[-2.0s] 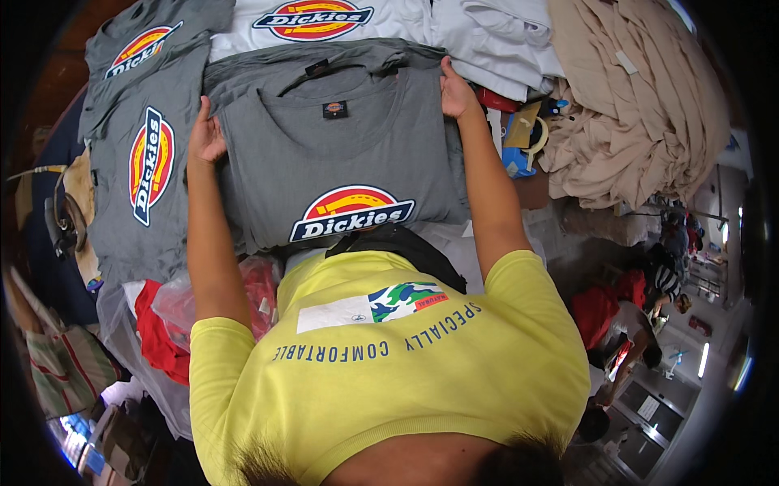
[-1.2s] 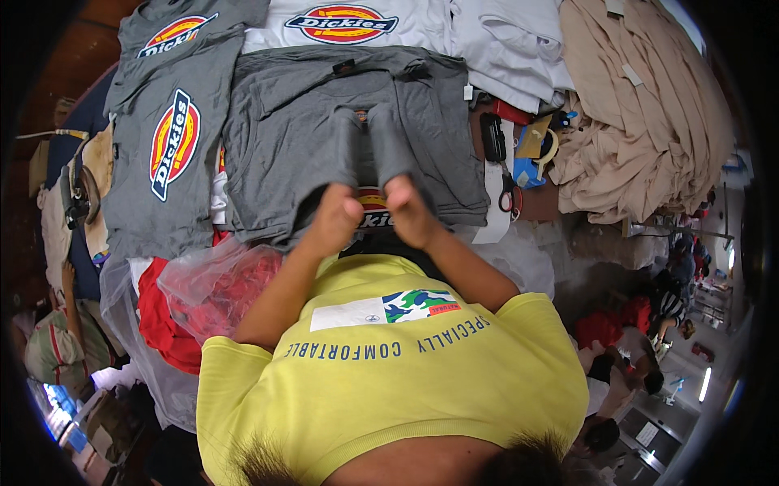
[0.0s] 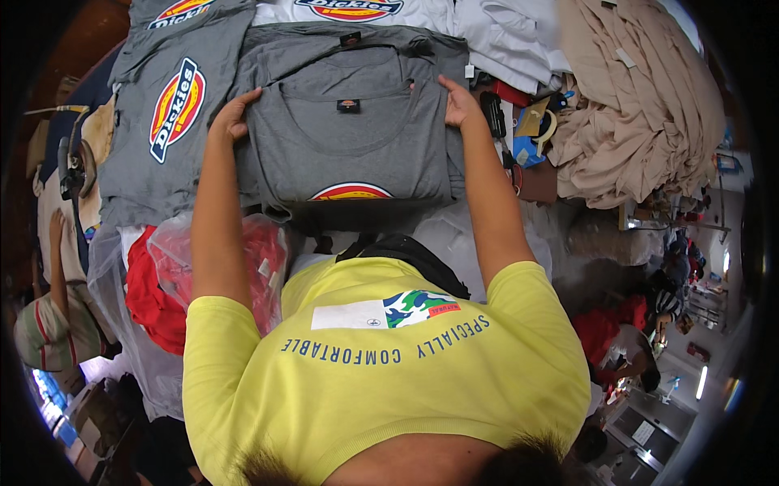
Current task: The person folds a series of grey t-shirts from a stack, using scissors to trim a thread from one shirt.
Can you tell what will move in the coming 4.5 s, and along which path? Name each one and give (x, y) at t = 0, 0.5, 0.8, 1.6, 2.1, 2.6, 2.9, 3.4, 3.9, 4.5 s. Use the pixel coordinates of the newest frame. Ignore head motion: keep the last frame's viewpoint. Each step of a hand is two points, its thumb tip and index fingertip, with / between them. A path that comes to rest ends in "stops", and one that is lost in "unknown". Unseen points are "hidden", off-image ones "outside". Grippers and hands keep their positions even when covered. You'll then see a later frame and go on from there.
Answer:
grey Dickies t-shirt: (351, 158) (350, 158) (349, 160) (347, 156) (341, 157) (340, 157) (337, 151) (372, 160) (375, 167) (364, 170)
left hand: (256, 86)/(265, 90) (290, 151)/(281, 127) (316, 169)/(298, 139) (277, 82)/(265, 75) (421, 217)/(441, 183) (421, 215)/(442, 185) (423, 178)/(433, 159) (431, 92)/(433, 80) (369, 88)/(381, 88) (343, 108)/(350, 106)
right hand: (441, 75)/(420, 83) (411, 140)/(414, 117) (391, 165)/(395, 133) (406, 87)/(415, 77) (417, 63)/(420, 64) (398, 79)/(413, 74) (440, 81)/(442, 77) (439, 204)/(441, 199) (438, 240)/(442, 236) (436, 239)/(437, 233)

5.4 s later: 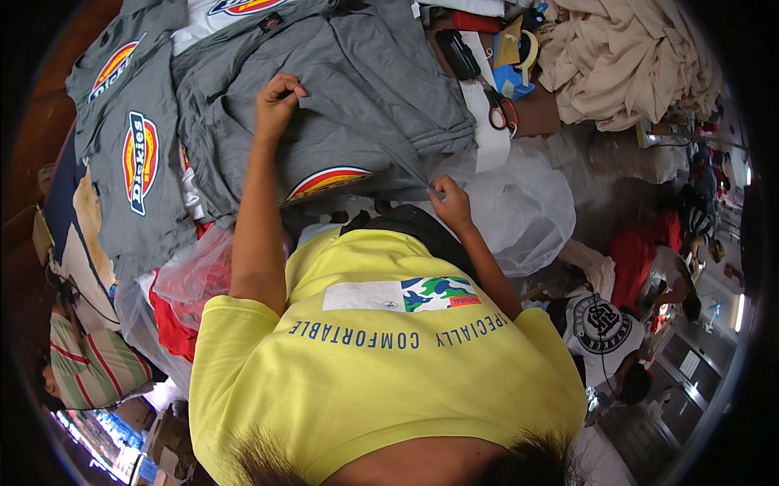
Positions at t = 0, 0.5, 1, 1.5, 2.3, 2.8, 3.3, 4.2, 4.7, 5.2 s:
grey Dickies t-shirt: (329, 148) (300, 150) (294, 150) (295, 149) (315, 155) (301, 165) (290, 217) (284, 110) (307, 98) (311, 116)
left hand: (296, 96)/(301, 93) (347, 112)/(332, 84) (278, 216)/(257, 211) (294, 241)/(286, 235) (320, 254)/(317, 237) (249, 230)/(237, 244) (176, 329)/(149, 325) (172, 157)/(160, 149) (300, 215)/(281, 203) (252, 267)/(234, 258)
right hand: (430, 194)/(436, 186) (432, 155)/(439, 145) (217, 119)/(213, 111) (344, 60)/(328, 51) (362, 52)/(362, 46) (385, 81)/(388, 49) (452, 76)/(444, 55) (469, 155)/(456, 150) (450, 181)/(446, 173) (462, 178)/(456, 170)

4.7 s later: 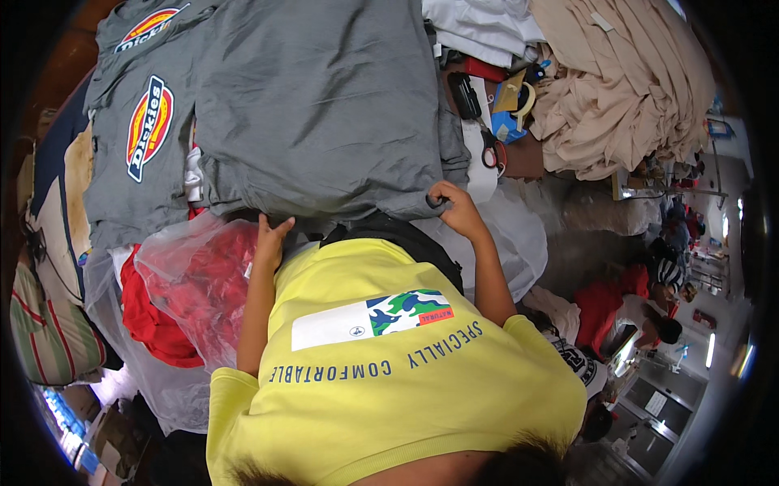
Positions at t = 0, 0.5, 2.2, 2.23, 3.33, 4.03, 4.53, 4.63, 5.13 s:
grey Dickies t-shirt: (323, 109) (333, 125) (293, 58) (290, 41) (125, 111) (130, 9) (150, 21) stops
grey Dickies t-shirt: (299, 161) (299, 161) (299, 161) (299, 161) (299, 161) (299, 161) (275, 87) (288, 92) (241, 41)
left hand: (291, 222)/(272, 207) (239, 259)/(223, 247) (104, 137)/(107, 130) (76, 131)/(78, 123) unknown
right hand: (440, 208)/(438, 200) (452, 206)/(448, 198) (577, 65)/(565, 53) (600, 55)/(584, 41) outside outside (423, 123)/(432, 104) (430, 144)/(443, 123) (524, 107)/(528, 109)

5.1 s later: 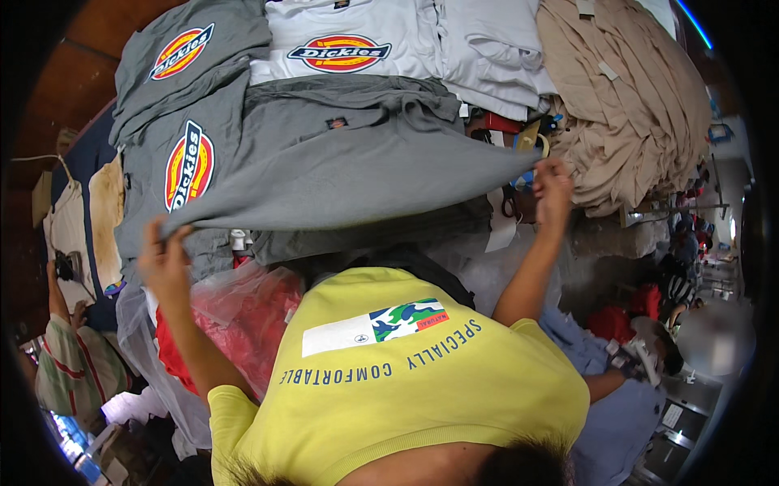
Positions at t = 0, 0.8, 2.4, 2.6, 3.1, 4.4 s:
grey Dickies t-shirt: (353, 176) (353, 152) (346, 155) (355, 151) stops
left hand: (174, 232)/(164, 221) (230, 110)/(208, 91) (322, 243)/(322, 223) (317, 244)/(320, 226) (316, 243)/(318, 225) (321, 226)/(321, 218)
right hand: (539, 165)/(543, 165) (469, 84)/(476, 69) (487, 194)/(487, 186) (532, 180)/(536, 176) (539, 169)/(536, 165) (532, 177)/(534, 180)

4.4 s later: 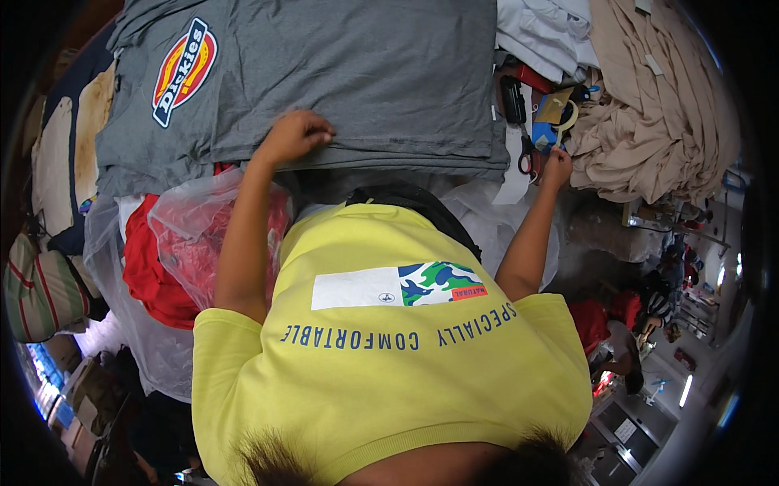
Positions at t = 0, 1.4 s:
left hand: (325, 137)/(326, 130) (322, 89)/(314, 83)
right hand: (554, 146)/(554, 150) (465, 97)/(478, 82)

